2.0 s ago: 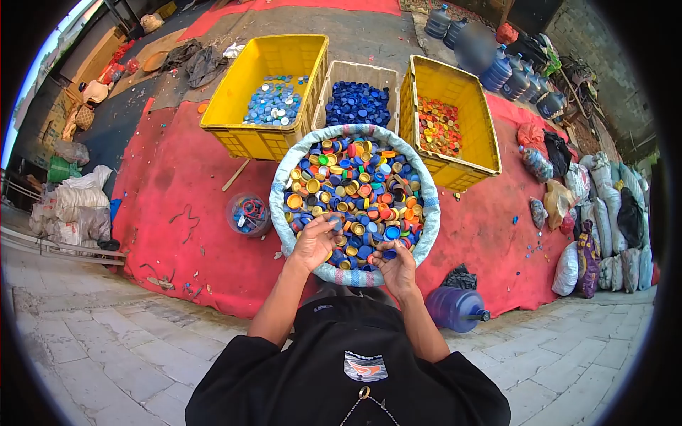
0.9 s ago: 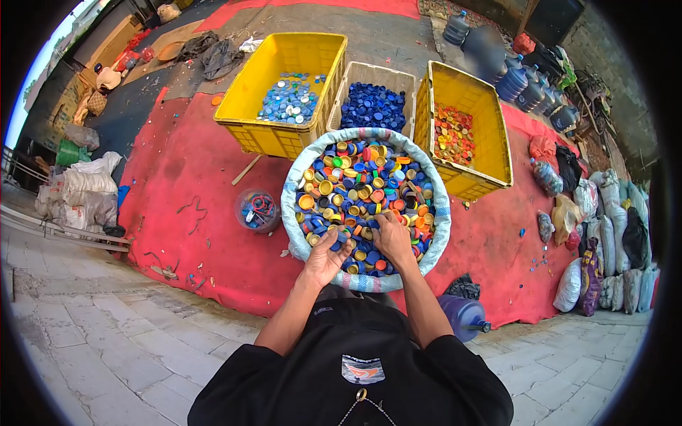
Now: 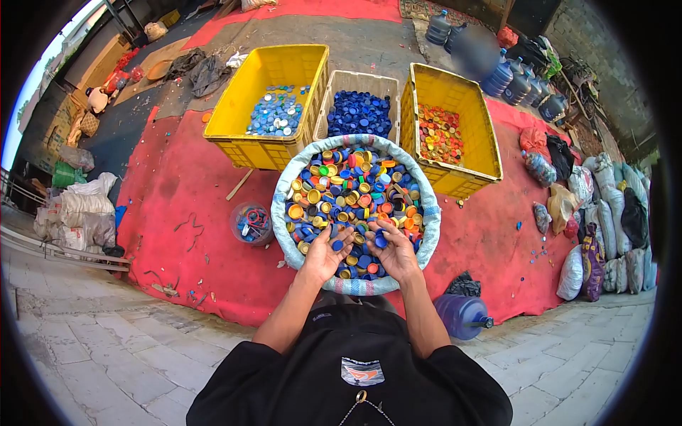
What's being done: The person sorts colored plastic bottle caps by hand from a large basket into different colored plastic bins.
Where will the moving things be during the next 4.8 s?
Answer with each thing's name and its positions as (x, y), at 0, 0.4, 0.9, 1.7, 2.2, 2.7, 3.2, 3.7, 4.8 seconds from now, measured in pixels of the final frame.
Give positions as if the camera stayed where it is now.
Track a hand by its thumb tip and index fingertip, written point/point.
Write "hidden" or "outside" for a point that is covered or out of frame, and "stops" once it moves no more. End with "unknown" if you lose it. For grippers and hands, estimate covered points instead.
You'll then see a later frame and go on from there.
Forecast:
bunch of dark blue bottle caps: (338, 241) (343, 225) hidden hidden hidden hidden hidden hidden hidden
bunch of light blue bottle caps: hidden hidden hidden hidden hidden hidden (391, 188) (424, 248) (394, 239)
left hand: (328, 226)/(340, 227) (334, 212)/(350, 213) (321, 93)/(329, 111) (303, 235)/(305, 236) (309, 241)/(309, 241) (323, 245)/(323, 245) (350, 239)/(344, 232) (376, 240)/(374, 220) (344, 219)/(355, 223)
right hand: (385, 233)/(378, 220) (391, 224)/(380, 213) (413, 118)/(403, 123) (386, 250)/(387, 236) (387, 216)/(391, 208) (379, 177)/(392, 174) (392, 181)/(392, 179) (432, 243)/(427, 237) (395, 248)/(398, 244)

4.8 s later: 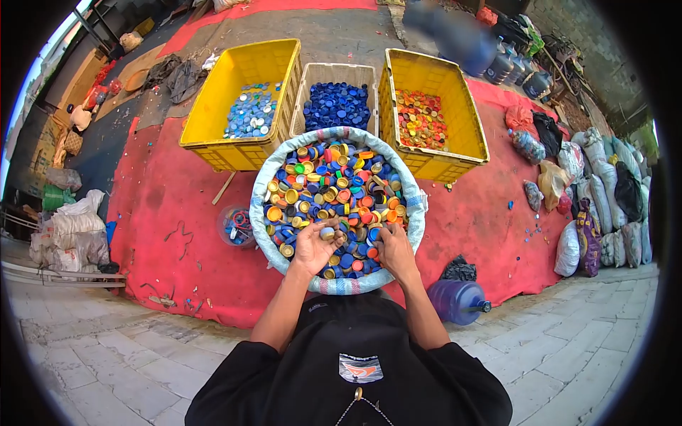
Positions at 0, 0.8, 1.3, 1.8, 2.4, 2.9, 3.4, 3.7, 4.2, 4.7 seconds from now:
bunch of light blue bottle caps: (376, 234) (343, 236) (378, 235) (373, 240) (375, 249) (368, 252) (366, 250) (368, 252) (357, 243) (318, 229)
white and pale blue bottle caps: hidden hidden hidden hidden hidden hidden hidden hidden (287, 190) (281, 227)
left hand: (321, 219)/(333, 222) (341, 242)/(337, 231) (330, 241)/(326, 233) (298, 232)/(295, 230) (293, 230)/(291, 232) (290, 204)/(286, 204) (299, 178)/(296, 172) (299, 180)/(298, 173) (289, 189)/(291, 186) (275, 216)/(284, 212)
right hand: (378, 243)/(381, 239) (346, 235)/(354, 242) (379, 231)/(372, 219) (397, 240)/(377, 223) (382, 227)/(374, 227) (361, 235)/(360, 226) (363, 243)/(359, 230) (366, 246)/(362, 232) (366, 239)/(357, 227) (319, 227)/(313, 217)

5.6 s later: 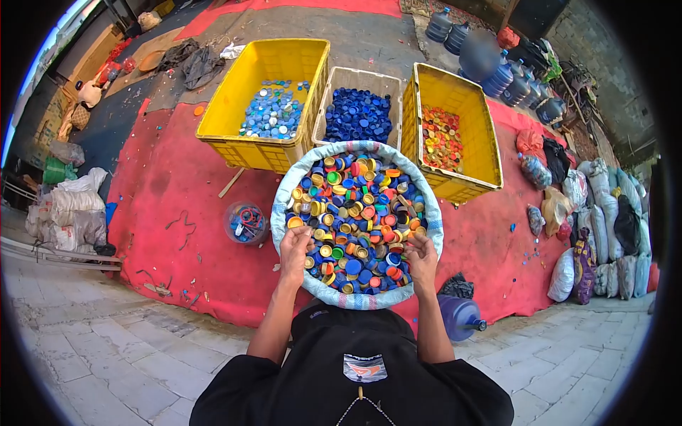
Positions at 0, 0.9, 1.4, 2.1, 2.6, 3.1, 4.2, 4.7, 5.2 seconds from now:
left hand: (310, 231)/(310, 229) (335, 266)/(334, 265) (344, 261)/(343, 259) (339, 262)/(338, 261) (346, 247)/(347, 248) (345, 248)/(347, 242) (378, 242)/(375, 222) (372, 238)/(373, 225) (348, 243)/(354, 238)
right hand: (409, 251)/(414, 236) (372, 219)/(369, 203) (376, 219)/(370, 206) (367, 221)/(371, 204) (353, 252)/(352, 239) (389, 250)/(383, 245) (426, 270)/(417, 280) (421, 269)/(413, 278) (398, 254)/(406, 258)

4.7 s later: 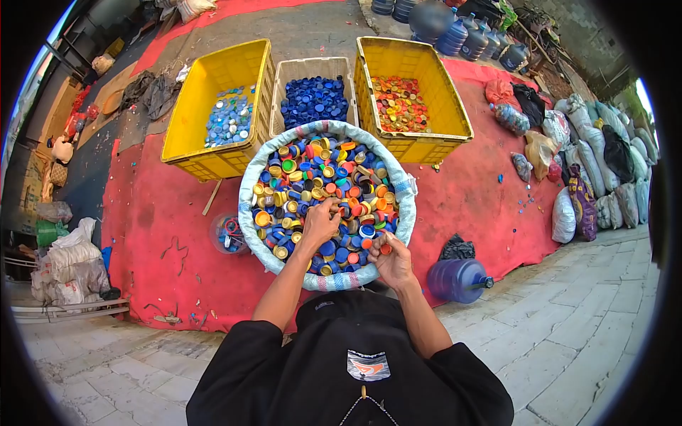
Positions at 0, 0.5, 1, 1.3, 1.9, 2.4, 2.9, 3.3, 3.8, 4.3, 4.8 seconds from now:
bunch of orange bottle caps: hidden (310, 229) (322, 260) (331, 255) (326, 253) (324, 255) (322, 255) (319, 253) (340, 250) (350, 243) (393, 242)
light blue bottle cap: hidden hidden hidden (341, 244) (336, 240) (336, 240) (346, 239) (335, 240) (320, 241) (310, 228) hidden
left hand: (339, 214)/(337, 201) (308, 222)/(314, 217) (328, 239)/(331, 243) (331, 231)/(342, 231) (322, 234)/(335, 232) (324, 238)/(331, 235) (324, 237)/(331, 233) (318, 232)/(325, 229) (329, 236)/(320, 227) (299, 210)/(314, 215) (326, 229)/(322, 217)
right hand: (390, 233)/(385, 244) (365, 223)/(375, 226) (363, 242)/(366, 233) (337, 255)/(342, 239) (334, 251)/(340, 235) (334, 249)/(338, 235) (332, 247)/(335, 230) (331, 250)/(332, 233) (340, 230)/(328, 233) (358, 223)/(342, 226) (406, 225)/(394, 225)

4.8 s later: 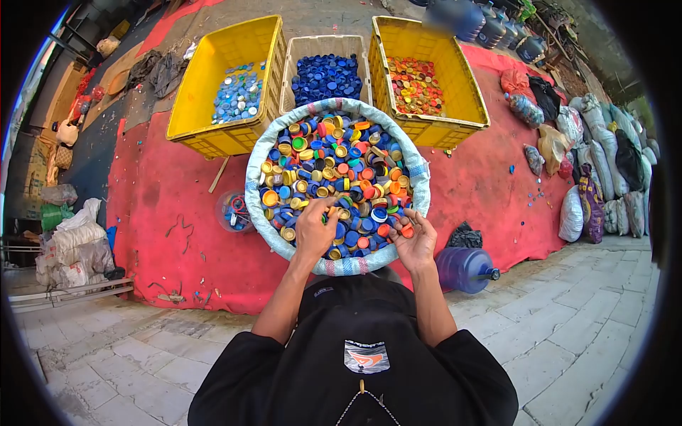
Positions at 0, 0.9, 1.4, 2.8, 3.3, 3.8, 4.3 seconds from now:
bunch of orange bottle caps: hidden hidden (378, 222) (311, 242) hidden hidden hidden
bunch of dark blue bottle caps: hidden hidden hidden hidden hidden (341, 213) (385, 234)
left hand: (338, 212)/(333, 199) (367, 235)/(361, 234) (374, 206)/(384, 205) (298, 240)/(300, 233) (315, 222)/(316, 216) (334, 222)/(330, 207) (338, 242)/(332, 220)
right hand: (420, 212)/(408, 211) (412, 231)/(403, 219) (411, 238)/(410, 214) (365, 182)/(360, 164) (349, 182)/(355, 159) (352, 209)/(343, 208) (403, 219)/(386, 213)

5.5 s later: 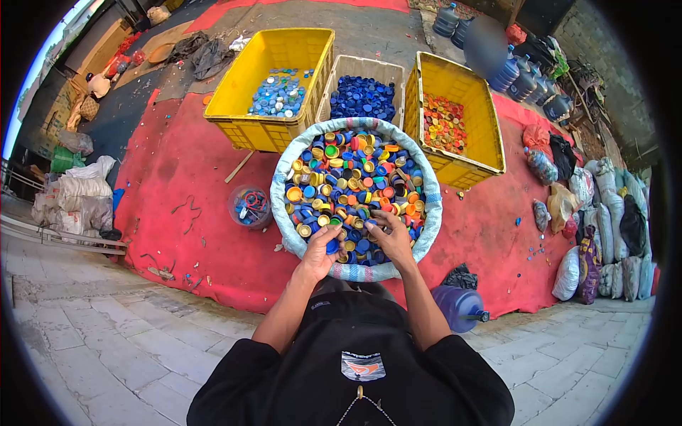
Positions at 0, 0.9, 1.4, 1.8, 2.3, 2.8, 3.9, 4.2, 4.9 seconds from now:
bunch of dark blue bottle caps: (377, 224) (419, 249) (415, 244) (416, 238) (411, 178) hidden hidden hidden hidden
bunch of dark blue bottle caps: (332, 246) (379, 235) (373, 230) (368, 225) (372, 171) hidden hidden hidden hidden
left hand: (339, 226)/(339, 230) (381, 238)/(380, 221) (381, 232)/(374, 220) (371, 227)/(371, 221) (370, 163)/(378, 159) (315, 142)/(323, 136) (279, 228)/(287, 234) (287, 224)/(292, 232) (319, 196)/(313, 183)
right hand: (370, 226)/(377, 211) (435, 241)/(419, 229) (426, 233)/(413, 224) (421, 238)/(410, 222) (409, 192)/(401, 168) (420, 166)/(423, 157) (328, 214)/(331, 199) (314, 210)/(319, 192) (391, 206)/(374, 204)

